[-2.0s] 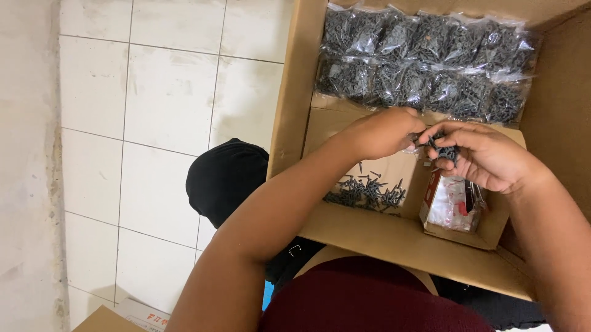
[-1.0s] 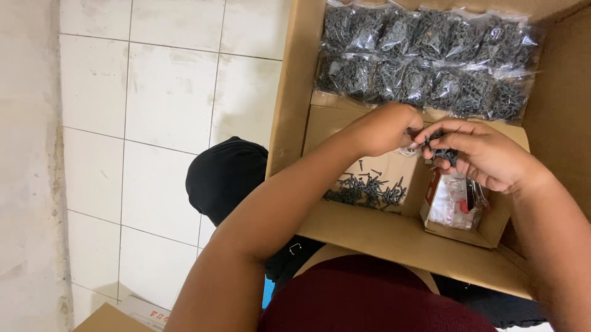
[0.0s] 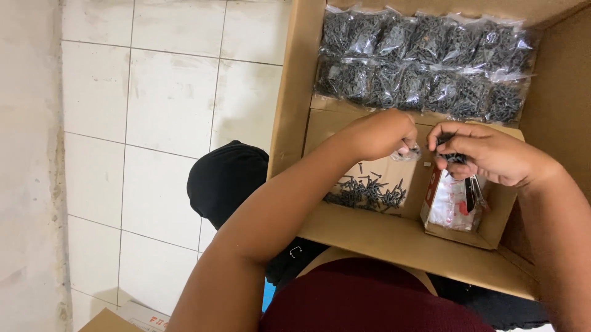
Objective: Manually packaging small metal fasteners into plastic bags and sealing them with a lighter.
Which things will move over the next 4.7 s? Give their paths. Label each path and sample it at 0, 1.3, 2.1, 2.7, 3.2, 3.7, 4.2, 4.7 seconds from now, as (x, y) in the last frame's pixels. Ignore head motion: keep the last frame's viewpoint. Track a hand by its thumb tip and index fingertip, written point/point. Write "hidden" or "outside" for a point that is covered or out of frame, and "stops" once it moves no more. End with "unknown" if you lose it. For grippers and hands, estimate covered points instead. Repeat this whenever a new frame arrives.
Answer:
small clear plastic bag: (405, 152) (418, 149) (408, 150) (402, 150) stops
handful of black screws: (450, 150) (441, 139) (441, 150) (437, 164) (440, 152) (432, 155) (433, 148) (434, 157)
left hand: (401, 147)/(399, 155) (407, 144)/(417, 146) (394, 144)/(404, 149) (405, 145)/(399, 151) (397, 146)/(398, 150) (409, 143)/(400, 152) (394, 147)/(402, 151) (399, 145)/(397, 148)
right hand: (447, 149)/(432, 149) (429, 153)/(439, 149) (437, 143)/(420, 145) (434, 154)/(411, 155) (427, 147)/(420, 150) (422, 150)/(409, 146) (425, 154)/(413, 145) (421, 157)/(412, 159)

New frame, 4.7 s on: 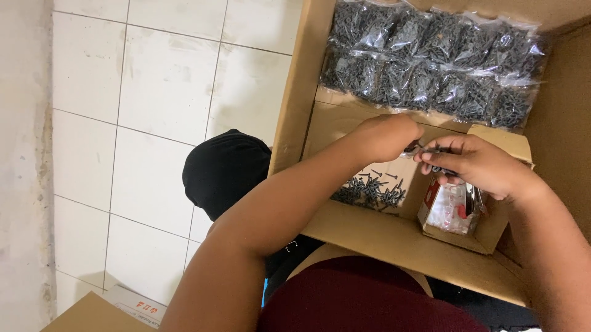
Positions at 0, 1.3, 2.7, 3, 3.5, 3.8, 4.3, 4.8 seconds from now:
handful of black screws: (442, 160) (443, 158) (441, 150) (437, 150) (437, 151) (437, 152) (441, 150) (443, 150)
left hand: (407, 146)/(405, 148) (405, 144)/(407, 149) (424, 137)/(415, 149) (400, 149)/(402, 154) (403, 149)/(397, 156) (402, 150)/(398, 156) (401, 151)/(406, 155) (403, 156)/(407, 153)
right hand: (430, 159)/(419, 160) (437, 159)/(420, 154) (433, 153)/(420, 148) (427, 155)/(417, 156) (427, 158)/(419, 159) (424, 162)/(420, 156) (433, 152)/(421, 152) (431, 154)/(426, 159)

